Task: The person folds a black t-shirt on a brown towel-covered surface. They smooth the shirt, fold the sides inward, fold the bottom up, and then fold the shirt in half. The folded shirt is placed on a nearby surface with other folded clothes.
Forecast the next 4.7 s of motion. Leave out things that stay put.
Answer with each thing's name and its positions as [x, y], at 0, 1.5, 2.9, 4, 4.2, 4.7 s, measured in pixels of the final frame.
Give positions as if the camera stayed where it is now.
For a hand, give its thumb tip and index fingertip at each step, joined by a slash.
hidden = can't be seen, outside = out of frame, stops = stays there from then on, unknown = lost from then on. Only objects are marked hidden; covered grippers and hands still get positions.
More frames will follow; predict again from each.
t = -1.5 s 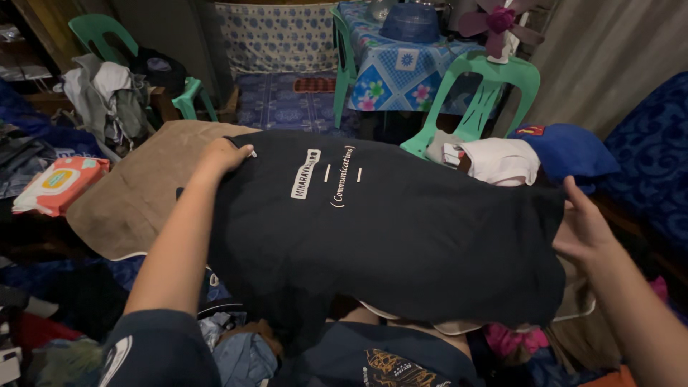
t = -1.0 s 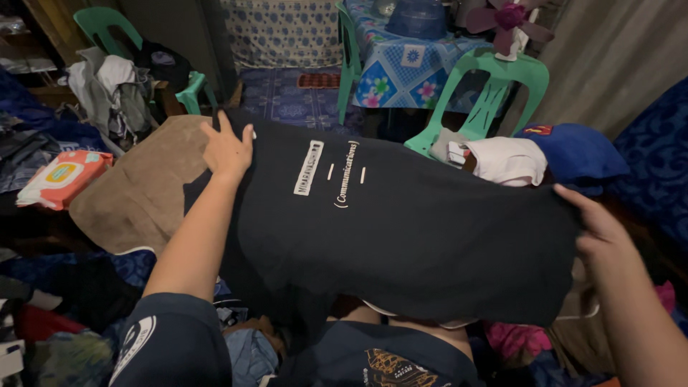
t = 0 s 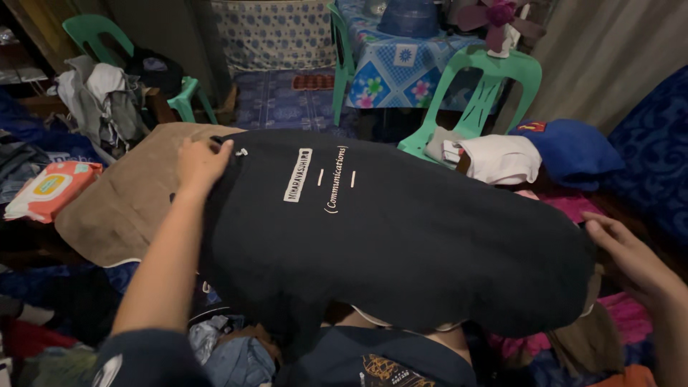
black printed t-shirt: [387, 231] [379, 231] [403, 212] [400, 219] [399, 230] [396, 231]
left hand: [231, 144]/[217, 148] [201, 170]/[179, 150] [268, 76]/[269, 74] [260, 117]/[254, 116] [260, 128]/[250, 125] [276, 119]/[253, 127]
right hand: [585, 225]/[585, 222] [587, 212]/[592, 221] [553, 135]/[558, 121] [526, 159]/[524, 149] [520, 166]/[514, 162] [509, 170]/[498, 163]

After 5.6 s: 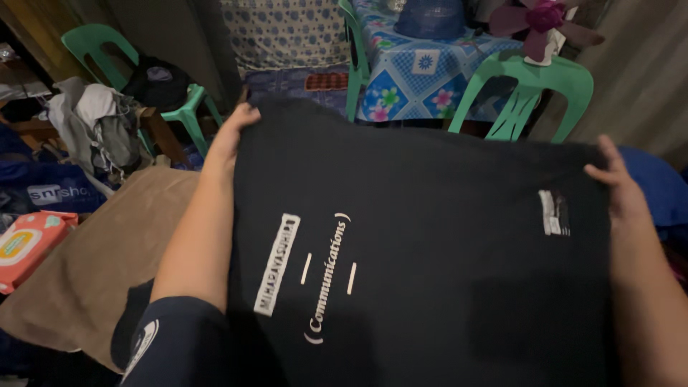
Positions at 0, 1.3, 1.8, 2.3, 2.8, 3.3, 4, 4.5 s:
black printed t-shirt: [414, 263] [354, 279] [334, 275] [341, 281] [344, 278] [350, 276] [345, 277] [338, 265]
left hand: [256, 118]/[254, 119] [228, 179]/[223, 160] [233, 176]/[226, 156] [234, 186]/[228, 163] [229, 187]/[228, 170] [226, 194]/[228, 176] [229, 190]/[230, 174] [234, 178]/[231, 166]
right hand: [583, 173]/[594, 137] [286, 173]/[277, 169] [292, 189]/[277, 191] [290, 158]/[290, 154] [300, 171]/[308, 166] [299, 181]/[295, 181] [298, 189]/[292, 185] [272, 131]/[271, 127]

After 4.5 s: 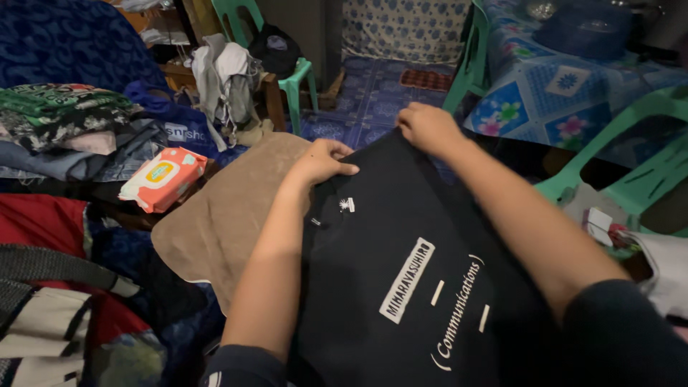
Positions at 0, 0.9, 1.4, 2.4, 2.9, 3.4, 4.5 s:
black printed t-shirt: [441, 290] [435, 295] [475, 330] outside [488, 371] [500, 370] [494, 365]
left hand: [355, 170]/[352, 155] [349, 165]/[343, 163] [342, 164]/[335, 163] [341, 170]/[327, 170] stops
right hand: [404, 129]/[403, 124] [385, 146]/[384, 136] [448, 222]/[441, 204] [611, 365]/[612, 321] outside outside outside/[669, 301]

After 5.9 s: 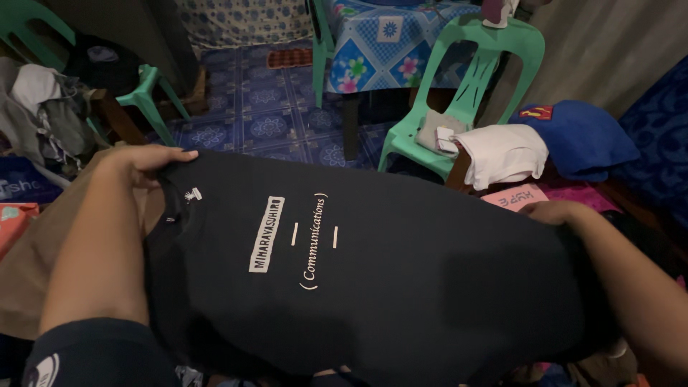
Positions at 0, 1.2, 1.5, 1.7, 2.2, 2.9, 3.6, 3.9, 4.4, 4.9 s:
black printed t-shirt: [371, 269] [364, 264] [365, 264] [365, 254] [354, 227] [373, 184] outside [348, 103] [376, 147] [367, 94]
left hand: [194, 154]/[184, 164] [196, 159]/[189, 166] [185, 152]/[182, 160] [162, 125]/[165, 130] outside outside outside outside [180, 75]/[174, 92] outside
right hand: [515, 221]/[515, 216] [518, 196]/[506, 179] [534, 188]/[521, 171] [561, 157]/[555, 141] outside [562, 24]/outside outside [644, 35]/[629, 18] [581, 84]/[568, 72] outside

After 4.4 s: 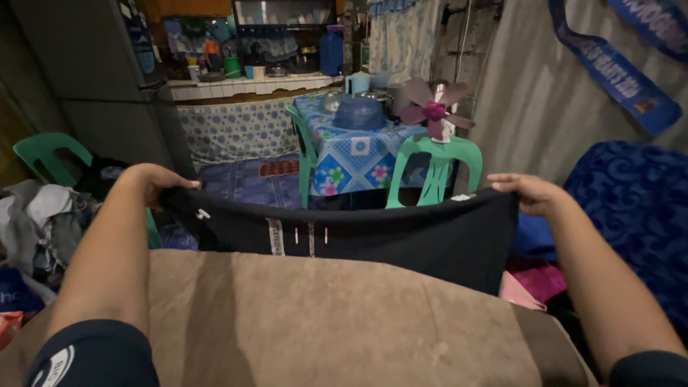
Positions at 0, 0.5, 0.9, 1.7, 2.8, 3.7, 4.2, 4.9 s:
black printed t-shirt: [355, 234] [345, 194] [311, 327] [309, 324] [323, 330] [311, 310] [314, 306] [295, 315]
left hand: [200, 185]/[191, 198] [152, 86]/[147, 95] [37, 346]/[44, 342] [44, 313]/[17, 332] [304, 314]/[307, 302] [488, 366]/[491, 323] [501, 386]/[513, 339] [491, 359]/[499, 316]
right hand: [494, 184]/[485, 177] [537, 138]/[536, 129] [562, 370]/[535, 346] [570, 348]/[547, 324] [493, 324]/[491, 321] [457, 277]/[450, 291] [475, 249]/[477, 251] [470, 272]/[475, 267]

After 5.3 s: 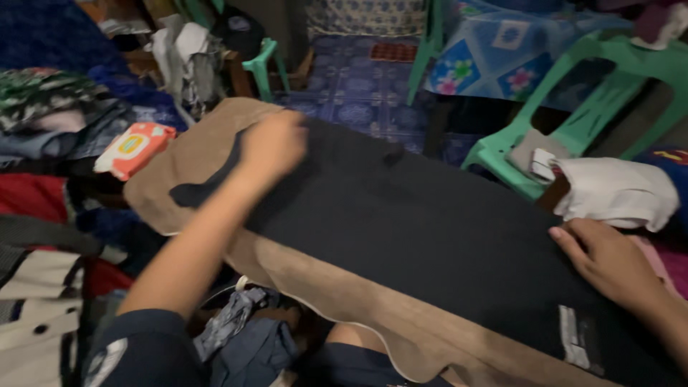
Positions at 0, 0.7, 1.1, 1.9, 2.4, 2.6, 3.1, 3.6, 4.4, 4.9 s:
black printed t-shirt: [398, 220] [393, 217] [390, 214] [394, 214] [392, 212] [390, 205] [388, 202] [402, 214] [395, 216] [383, 207]
left hand: [299, 132]/[297, 128] [250, 140]/[238, 138] [241, 155]/[228, 154] [226, 179]/[207, 187] [219, 176]/[196, 185] [218, 169]/[200, 178] [219, 173]/[206, 166] [218, 182]/[203, 175] [292, 120]/[276, 133] [288, 121]/[281, 128]
right hand: [555, 233]/[567, 238] [564, 235]/[583, 252] [566, 231]/[584, 249] [582, 231]/[585, 238] [667, 233]/[652, 229] [642, 266]/[658, 242] [645, 339]/[655, 264] [669, 357]/[660, 323] [487, 198]/[494, 197] [486, 194]/[497, 195]

